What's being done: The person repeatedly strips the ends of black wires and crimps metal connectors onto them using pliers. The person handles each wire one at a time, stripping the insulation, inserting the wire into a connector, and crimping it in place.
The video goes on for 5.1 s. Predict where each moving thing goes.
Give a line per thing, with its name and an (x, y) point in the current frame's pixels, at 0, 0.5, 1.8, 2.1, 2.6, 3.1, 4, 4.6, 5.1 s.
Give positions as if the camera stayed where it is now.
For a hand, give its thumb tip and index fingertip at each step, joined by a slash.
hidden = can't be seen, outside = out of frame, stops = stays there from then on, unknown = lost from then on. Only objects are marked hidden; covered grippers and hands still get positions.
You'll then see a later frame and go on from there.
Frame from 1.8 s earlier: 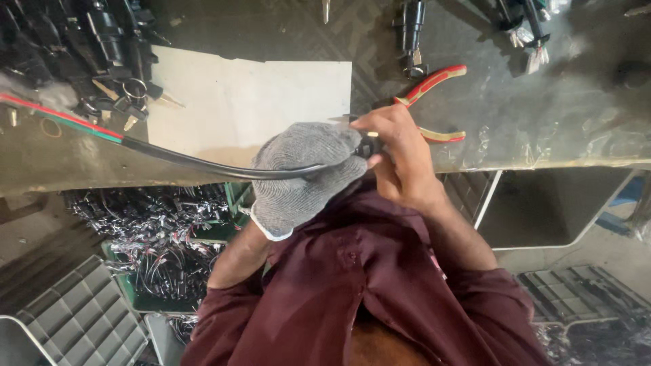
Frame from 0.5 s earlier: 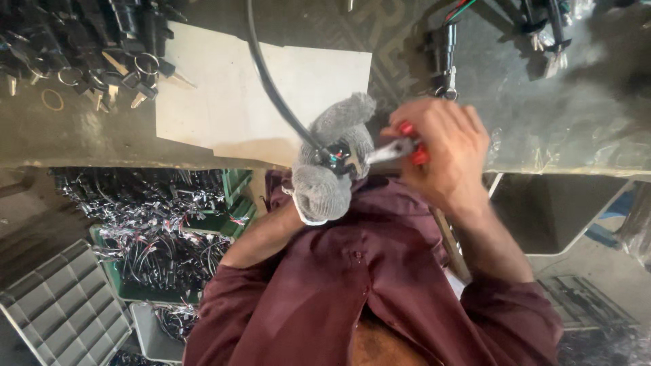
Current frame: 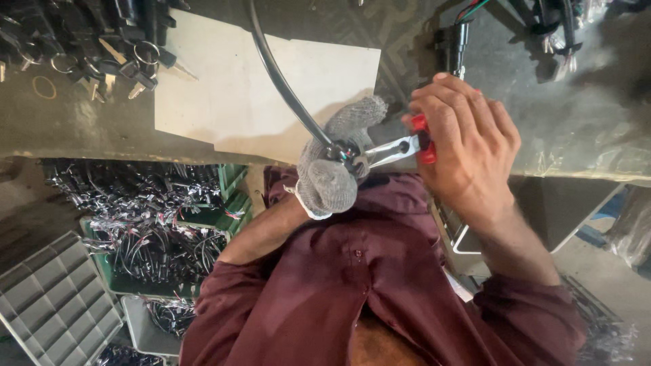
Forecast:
red-handled needle-nose pliers: (415, 144) (420, 151) (413, 141) (427, 93) stops
black ignition switch with cable: (344, 155) (355, 155) (352, 145) (370, 149) (380, 145) (375, 139) (376, 136) (367, 151) (356, 138)
left hand: (343, 144)/(348, 144) (371, 150)/(373, 120) (360, 165)/(364, 135) (357, 142)/(355, 122) (336, 148)/(335, 127) (364, 152)/(357, 133) (359, 146)/(359, 106) (368, 172)/(381, 136) (344, 146)/(336, 111)
right hand: (417, 119)/(423, 105) (421, 123)/(433, 117) (414, 143)/(420, 108) (369, 165)/(399, 114) (383, 150)/(389, 118) (377, 147)/(381, 115) (374, 148)/(371, 120) (368, 157)/(341, 140) (356, 148)/(354, 117)

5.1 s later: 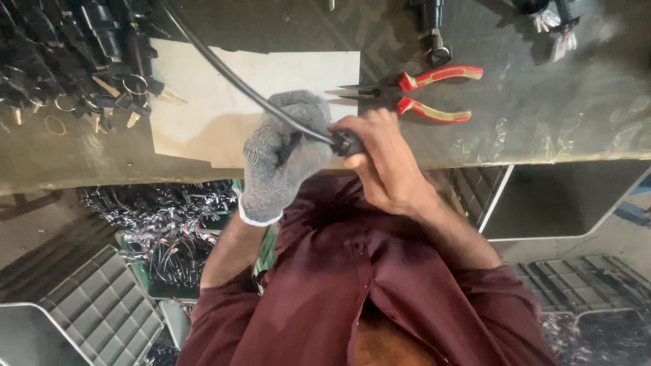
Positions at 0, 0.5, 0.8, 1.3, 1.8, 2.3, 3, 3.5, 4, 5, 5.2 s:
black ignition switch with cable: (345, 142) (342, 146) (345, 139) (350, 142) (354, 159) (365, 185) (387, 119) (344, 142) (357, 140) (362, 132) (367, 129)
left hand: (332, 152)/(321, 118) (338, 154)/(317, 118) (342, 148)/(318, 89) (351, 167)/(326, 113) (349, 180)/(359, 144) (353, 205)/(373, 171) (392, 149)/(393, 91) (360, 177)/(355, 108) (356, 162)/(353, 117) (347, 161)/(352, 117) (348, 161)/(352, 116)
right hand: (347, 152)/(341, 121) (340, 158)/(343, 122) (339, 149)/(339, 118) (355, 155)/(345, 155) (352, 166)/(331, 152) (375, 186)/(340, 164) (399, 139)/(410, 103) (376, 140)/(372, 119) (378, 142)/(375, 128) (377, 141)/(379, 128) (387, 136)/(387, 124)

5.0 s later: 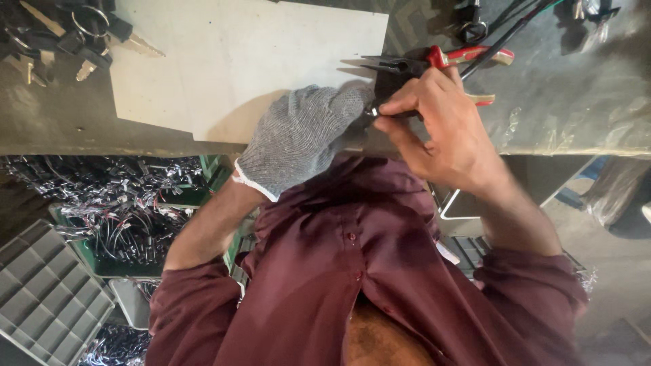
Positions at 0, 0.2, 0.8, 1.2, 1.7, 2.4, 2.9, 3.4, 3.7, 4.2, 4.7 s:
black ignition switch with cable: (371, 110) (377, 106) (356, 115) (366, 123) (363, 119) (361, 144) (342, 123) (350, 117) (353, 98) (356, 111) (358, 118)
left hand: (347, 140)/(360, 91) (348, 140)/(361, 90) (355, 140)/(356, 86) (338, 136)/(351, 99) (354, 135)/(346, 94) (376, 164)/(374, 120) (337, 137)/(346, 109) (335, 121)/(348, 103) (347, 124)/(351, 101) (351, 131)/(345, 95) (345, 128)/(352, 94)
right hand: (388, 122)/(397, 107) (400, 116)/(407, 103) (379, 120)/(378, 101) (391, 131)/(388, 111) (392, 129)/(380, 105) (400, 98)/(422, 72) (365, 139)/(389, 125) (364, 141)/(368, 124) (354, 135)/(371, 109) (365, 136)/(368, 109) (358, 131)/(357, 118)

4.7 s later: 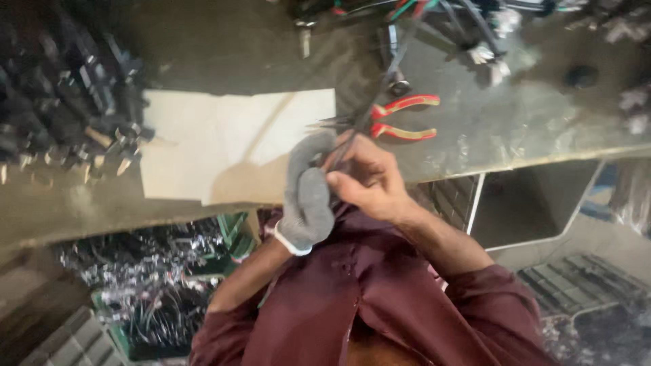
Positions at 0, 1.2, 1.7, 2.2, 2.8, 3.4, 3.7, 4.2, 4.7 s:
red-handled needle-nose pliers: (377, 120) (377, 120) (377, 120) (377, 120) (444, 140) (369, 167) (376, 158) (378, 163) (372, 173)
black ignition switch with cable: (329, 168) (308, 126) (311, 125) (317, 124) (338, 169) (332, 188) (332, 178) (340, 182) (348, 171)
left hand: (320, 177)/(323, 151) (299, 134)/(313, 126) (301, 135)/(316, 126) (314, 138)/(326, 125) (320, 170)/(337, 131) (336, 199)/(336, 150) (352, 201)/(333, 139) (361, 196)/(334, 136) (341, 177)/(330, 146)

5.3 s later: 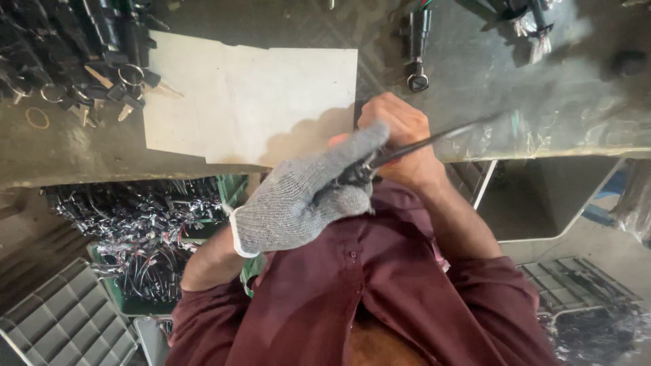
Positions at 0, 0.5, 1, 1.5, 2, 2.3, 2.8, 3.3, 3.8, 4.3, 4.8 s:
red-handled needle-nose pliers: (372, 158) (369, 97) (378, 97) stops
black ignition switch with cable: (358, 173) (104, 34) hidden hidden hidden hidden hidden hidden hidden hidden hidden
black ignition switch with cable: (418, 35) (418, 35) (350, 126) (351, 195) (382, 136) (455, 226) (334, 110) (371, 138) (369, 138) (371, 142) (360, 177)
left hand: (368, 193)/(371, 120) (120, 65)/(26, 18) (347, 138)/(368, 102) (372, 142)/(381, 120) (368, 163)/(377, 168) (435, 248)/(443, 232) (322, 133)/(351, 125) (351, 163)/(339, 139) (364, 147)/(350, 104) (387, 161)/(387, 101) (360, 196)/(369, 173)
right hand: (340, 146)/(369, 132) (361, 94)/(419, 52) (422, 116)/(431, 83) (349, 222)/(331, 196) (402, 171)/(406, 131) outside/(624, 247) (389, 136)/(377, 84) (375, 147)/(370, 119) (380, 145)/(375, 114) (383, 151)/(361, 140) (364, 186)/(331, 165)

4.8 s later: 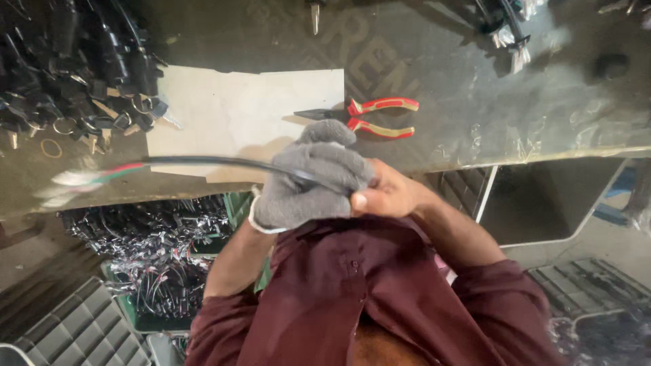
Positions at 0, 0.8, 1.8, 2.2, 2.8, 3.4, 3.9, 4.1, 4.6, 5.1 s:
red-handled needle-nose pliers: (353, 116) (361, 110) (375, 145) (383, 157) (376, 163) (370, 111) (401, 77) stops
black ignition switch with cable: (351, 191) (309, 127) (334, 165) (351, 167) (348, 186) (262, 144) hidden hidden hidden hidden
black ignition switch with cable: hidden hidden hidden hidden hidden hidden hidden (322, 140) (380, 157) (405, 152)
left hand: (348, 210)/(356, 188) (305, 140)/(315, 121) (354, 183)/(331, 122) (343, 172)/(332, 140) (361, 204)/(353, 136) (277, 142)/(259, 103) (270, 105)/(227, 46) (338, 147)/(329, 92) (370, 147)/(384, 132) (299, 169)/(326, 158)
right hand: (355, 199)/(324, 180) (352, 133)/(381, 91) (356, 136)/(374, 121) (373, 150)/(392, 143) (345, 152)/(367, 139) (365, 117)/(380, 87) unknown

